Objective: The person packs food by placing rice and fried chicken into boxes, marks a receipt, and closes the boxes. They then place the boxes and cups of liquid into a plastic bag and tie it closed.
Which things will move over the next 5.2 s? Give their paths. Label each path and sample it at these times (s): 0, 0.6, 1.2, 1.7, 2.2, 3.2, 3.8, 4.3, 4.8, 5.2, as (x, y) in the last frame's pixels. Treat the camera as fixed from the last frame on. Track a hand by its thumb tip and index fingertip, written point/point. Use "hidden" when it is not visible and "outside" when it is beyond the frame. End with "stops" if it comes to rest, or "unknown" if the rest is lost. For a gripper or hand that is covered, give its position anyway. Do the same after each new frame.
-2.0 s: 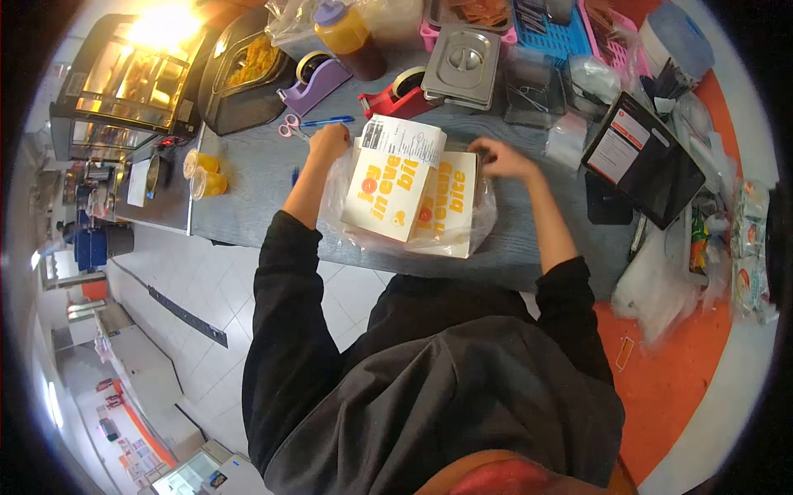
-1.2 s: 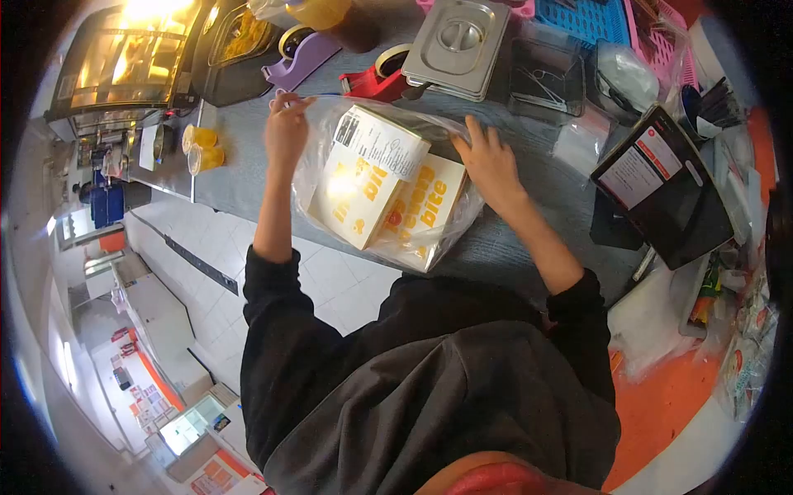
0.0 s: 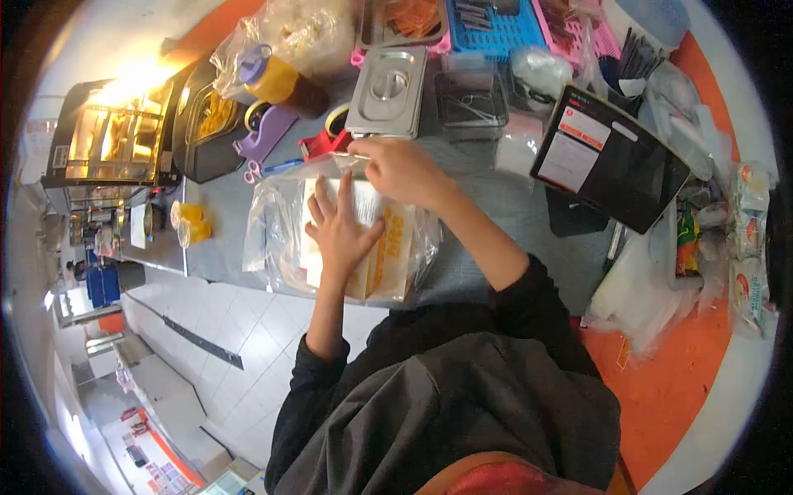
large clear plastic bag: (344, 229) (348, 229) (378, 218) stops
sealed cup of yellow liquid: (187, 214) (187, 214) (187, 214) (187, 214) (187, 214) (187, 214) (187, 214) (189, 208) (162, 224) (226, 221)
crumpled thin plastic bag: (590, 56) outside (468, 16) (501, 41) (381, 127) hidden hidden hidden hidden hidden
left hand: (378, 223)/(346, 174) (378, 267)/(333, 180) outside (430, 22)/(429, 12) (327, 226)/(269, 154) (232, 286)/(253, 249) (216, 224)/(189, 216) (191, 204)/(175, 201) (160, 229)/(148, 206) (185, 257)/(166, 221)
right hand: (370, 162)/(357, 154) (526, 27)/outside outside outside (410, 113)/(404, 89) (421, 281)/(443, 247) (369, 274)/(365, 248) (204, 252)/(213, 237) (193, 242)/(193, 212) (219, 243)/(217, 217)

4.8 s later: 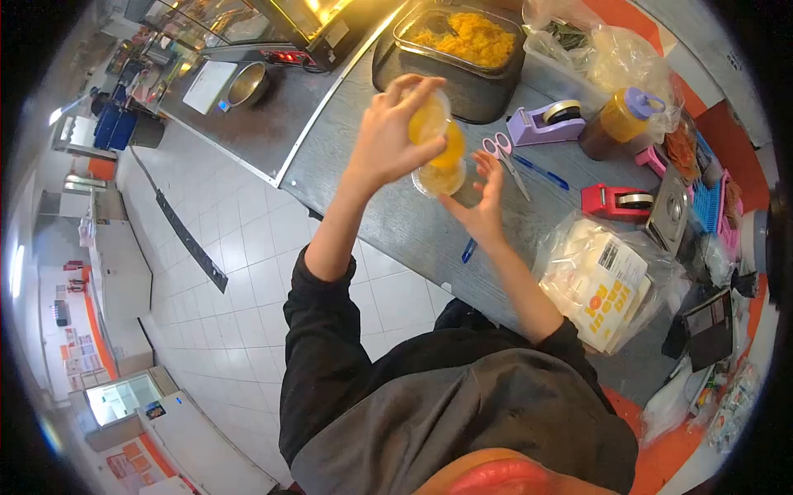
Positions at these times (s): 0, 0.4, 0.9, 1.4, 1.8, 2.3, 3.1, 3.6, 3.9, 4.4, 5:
sealed cup of yellow liquid: (439, 177) (439, 177) (428, 164) (448, 167) (474, 183) (459, 185) (478, 193) stops
sealed cup of yellow liquid: (435, 130) (483, 190) (470, 198) (479, 200) (483, 207) (470, 209) (515, 241) stops
narrow clear plastic bag: hidden hidden hidden hidden hidden hidden hidden (680, 441) (684, 441) (701, 458) (682, 486)
left hand: (439, 139)/(438, 84) (443, 212)/(417, 125) (445, 190)/(418, 145) (450, 183)/(476, 177) (462, 211)/(495, 217) (449, 209)/(443, 177) (578, 322)/(588, 301) (724, 337)/(731, 333) (689, 426)/(703, 423) (693, 418)/(697, 422) (672, 445)/(698, 447)
right hand: (445, 190)/(479, 155) (452, 209)/(479, 179) (454, 211)/(485, 184) (459, 223)/(508, 179) (461, 218)/(498, 181) (464, 220)/(490, 184) (690, 432)/(695, 431) (693, 438)/(696, 436) (689, 439)/(694, 435) unknown

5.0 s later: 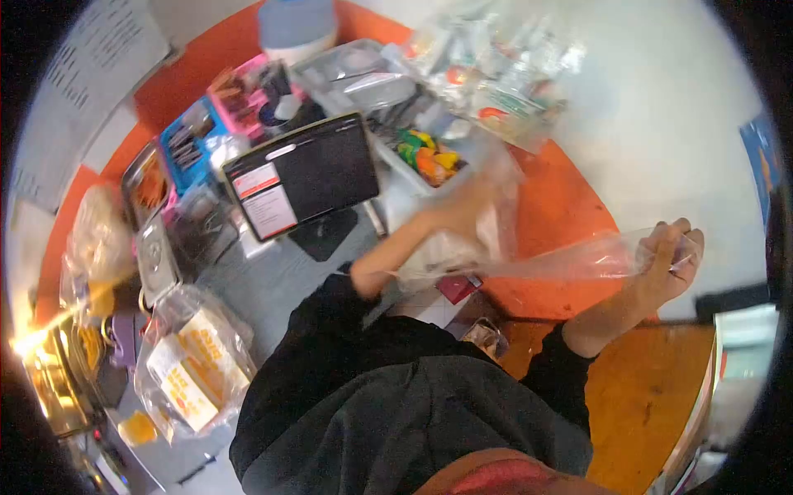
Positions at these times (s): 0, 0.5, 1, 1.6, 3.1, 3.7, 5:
narrow clear plastic bag: (576, 259) (364, 280) (281, 326) (229, 429) (198, 464) (196, 477) (180, 452)
left hand: (484, 251)/(518, 181) (202, 345)/(254, 293) (248, 359)/(253, 364) (240, 451)/(239, 447) (191, 457)/(184, 458) (190, 469)/(177, 464) (183, 458)/(185, 472)
right hand: (670, 222)/(668, 252) (463, 180)/(466, 181) (338, 216)/(346, 209) (240, 459)/(233, 449) (198, 453)/(187, 457) (195, 470)/(195, 475) (178, 435)/(202, 447)

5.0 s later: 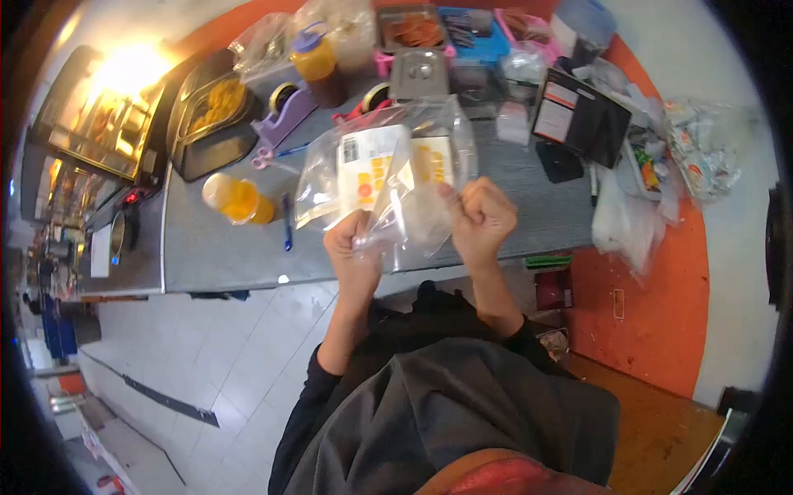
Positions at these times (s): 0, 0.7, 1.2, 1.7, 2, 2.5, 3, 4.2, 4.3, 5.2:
sealed cup of yellow liquid: (228, 196) (228, 196) (228, 196) (228, 196) (228, 196) (228, 196) (229, 195) (271, 212) (269, 213) (226, 210)
sealed cup of yellow liquid: (259, 210) (259, 210) (259, 210) (259, 210) (259, 210) (259, 210) (250, 215) (284, 229) (282, 232) (253, 238)
narrow clear plastic bag: (406, 210) (224, 216) (273, 245) (271, 239) (252, 223) (271, 242) (281, 243) (259, 229) (259, 233) (233, 219)
left hand: (384, 225)/(363, 245) (225, 220)/(220, 228) (281, 250)/(283, 240) (270, 243)/(274, 231) (236, 241)/(229, 231) (254, 241)/(245, 232) (254, 219)/(212, 200) (301, 237)/(267, 207) (292, 240)/(262, 213) (220, 223)/(219, 218)
right hand: (443, 188)/(475, 216) (253, 204)/(242, 203) (270, 236)/(270, 246) (269, 233)/(281, 235) (272, 202)/(275, 210) (294, 232)/(293, 215) (285, 209)/(288, 215) (265, 200)/(277, 180) (266, 204)/(275, 183) (246, 196)/(251, 180)

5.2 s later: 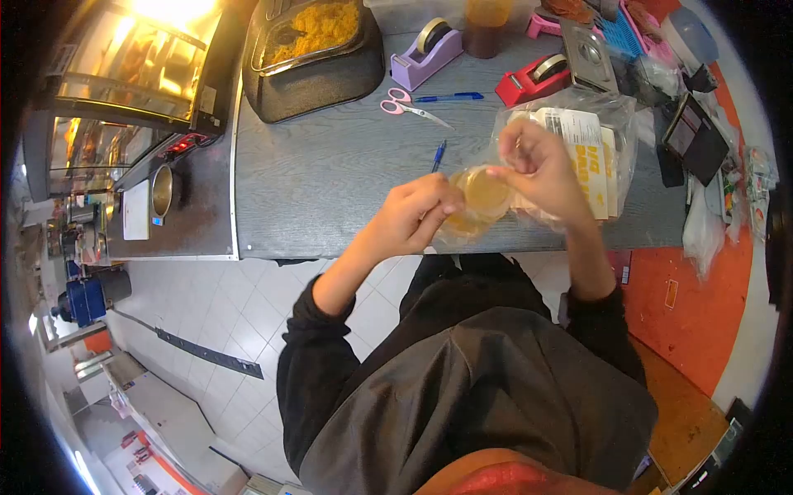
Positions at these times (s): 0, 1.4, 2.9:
sealed cup of yellow liquid: (481, 194) (546, 154) (534, 166)
sealed cup of yellow liquid: (463, 220) (517, 170) (513, 185)
narrow clear plastic bag: (473, 204) (535, 151) (520, 169)
left hand: (446, 205)/(451, 200) (542, 148)/(543, 103) (497, 168)/(465, 166)
right hand: (490, 173)/(505, 154) (525, 158)/(536, 106) (548, 139)/(554, 127)

